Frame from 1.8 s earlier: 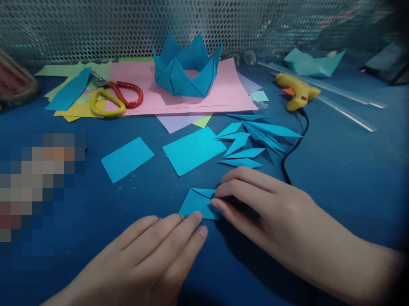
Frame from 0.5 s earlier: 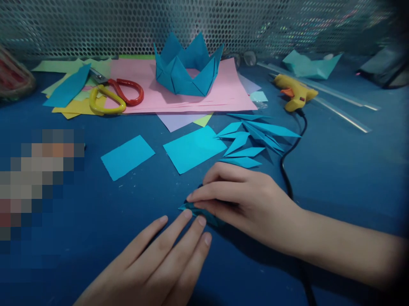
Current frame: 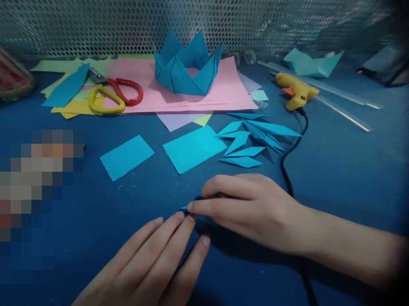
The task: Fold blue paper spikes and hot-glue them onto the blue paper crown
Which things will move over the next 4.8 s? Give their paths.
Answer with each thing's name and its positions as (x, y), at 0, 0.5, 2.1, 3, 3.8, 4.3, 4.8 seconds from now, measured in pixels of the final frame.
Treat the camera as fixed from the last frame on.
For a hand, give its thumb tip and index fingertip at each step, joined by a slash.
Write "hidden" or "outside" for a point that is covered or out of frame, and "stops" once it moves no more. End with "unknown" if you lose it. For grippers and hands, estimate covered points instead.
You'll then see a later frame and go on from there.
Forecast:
folded blue paper spike: (203, 218) (204, 219) (209, 216) (212, 211) (211, 214) (204, 201) (202, 202)
left hand: (183, 266)/(205, 240) (177, 272)/(204, 244) (186, 297)/(207, 242) (191, 276)/(212, 239) (193, 270)/(215, 251) (174, 259)/(201, 229) (178, 265)/(201, 227)

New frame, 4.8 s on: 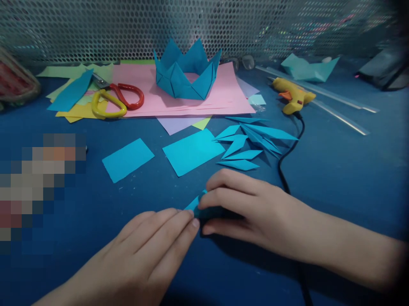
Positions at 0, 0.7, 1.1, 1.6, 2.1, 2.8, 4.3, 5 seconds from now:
folded blue paper spike: (199, 204) (199, 210) (200, 211) (200, 213) (197, 210) (200, 202) (196, 207) (199, 205)
left hand: (176, 264)/(198, 228) (181, 287)/(195, 221) (196, 292)/(194, 226) (196, 295)/(195, 227) (179, 283)/(193, 229) (191, 280)/(197, 228) (177, 215)/(180, 227) (160, 218)/(174, 229)
right hand: (203, 223)/(201, 215) (207, 214)/(204, 216) (203, 198)/(194, 199) (203, 204)/(188, 201) (205, 211)/(203, 213) (211, 219)/(202, 217) (203, 206)/(212, 213) (205, 203)/(214, 212)

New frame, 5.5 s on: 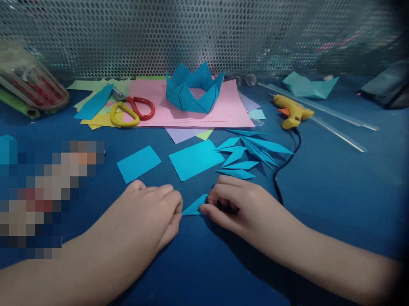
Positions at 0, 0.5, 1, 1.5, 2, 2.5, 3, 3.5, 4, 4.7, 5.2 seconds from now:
left hand: (173, 208)/(174, 219) (172, 214)/(183, 224) (185, 208)/(192, 215) (177, 211)/(189, 222) (182, 207)/(185, 217) (181, 206)/(183, 206) (181, 208)/(191, 220) (167, 235)/(184, 231) (162, 237)/(176, 228) (182, 244)/(195, 219) (183, 242)/(195, 217)
right hand: (203, 205)/(214, 213) (202, 206)/(211, 211) (205, 207)/(205, 213) (205, 205)/(209, 214) (205, 207)/(210, 214) (205, 208)/(213, 214) (209, 209)/(213, 212) (218, 205)/(213, 207) (216, 204)/(216, 211) (204, 206)/(203, 206) (204, 202)/(197, 207)

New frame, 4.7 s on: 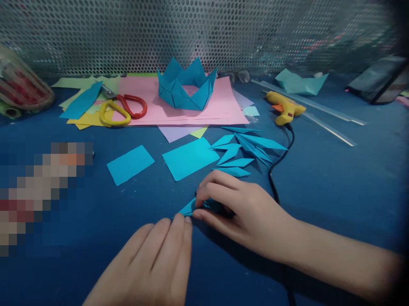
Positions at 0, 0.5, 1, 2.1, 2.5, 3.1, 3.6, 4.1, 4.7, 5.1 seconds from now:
folded blue paper spike: (195, 207) (196, 213) (187, 212) (188, 210) (198, 213) (203, 213) (196, 213) (195, 216) (199, 217) (197, 219)
right hand: (199, 208)/(198, 208) (198, 204)/(192, 209) (190, 205)/(188, 210) (205, 217)/(204, 227) (213, 207)/(209, 219) (210, 202)/(207, 208) (215, 217)/(212, 224) (201, 219)/(194, 215) (200, 218)/(189, 217) (203, 217)/(199, 221)

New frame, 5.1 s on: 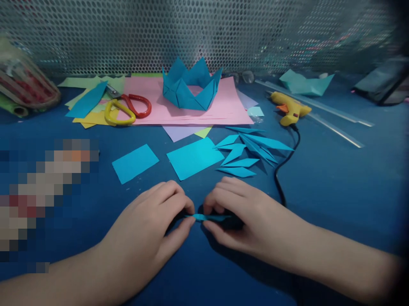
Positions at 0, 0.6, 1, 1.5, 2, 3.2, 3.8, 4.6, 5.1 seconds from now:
folded blue paper spike: (203, 218) (206, 218) (206, 214) (226, 244) (259, 292) (252, 279) (255, 285) (257, 288) (222, 250)
left hand: (188, 213)/(193, 219) (197, 214)/(199, 224) (194, 210)/(197, 223) (196, 233)/(207, 249) (209, 261)/(219, 296) (220, 262)/(199, 273) (227, 275)/(205, 281) (218, 273)/(210, 293) (221, 246)/(211, 252)
right hand: (209, 216)/(205, 219) (208, 221)/(225, 236) (206, 219)/(207, 239) (218, 246)/(248, 278) (227, 271)/outside unknown

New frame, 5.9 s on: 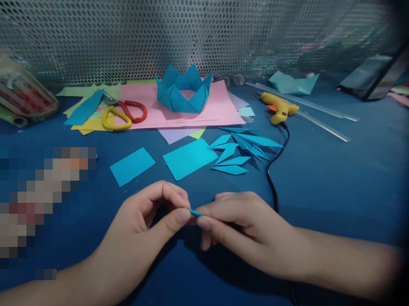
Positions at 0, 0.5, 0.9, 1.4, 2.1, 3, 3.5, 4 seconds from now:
folded blue paper spike: (198, 215) (240, 147) (257, 136) (255, 140) stops
small blue paper rectangle: (132, 167) (132, 167) (132, 167) (132, 167) (132, 167) (175, 189) (181, 206) (187, 205)
left hand: (192, 208)/(184, 218) (179, 198)/(186, 183) (184, 205)/(191, 178) (183, 205)/(184, 175) (140, 165)/(143, 137) (177, 191)/(180, 182) (186, 204)/(186, 201) (184, 202)/(182, 203)
right hand: (195, 219)/(204, 254) (236, 153)/(217, 139) (244, 136)/(245, 116) (215, 174)/(223, 182) (216, 171)/(215, 172) (212, 181)/(201, 172) (197, 197)/(193, 200) (196, 205)/(184, 201)

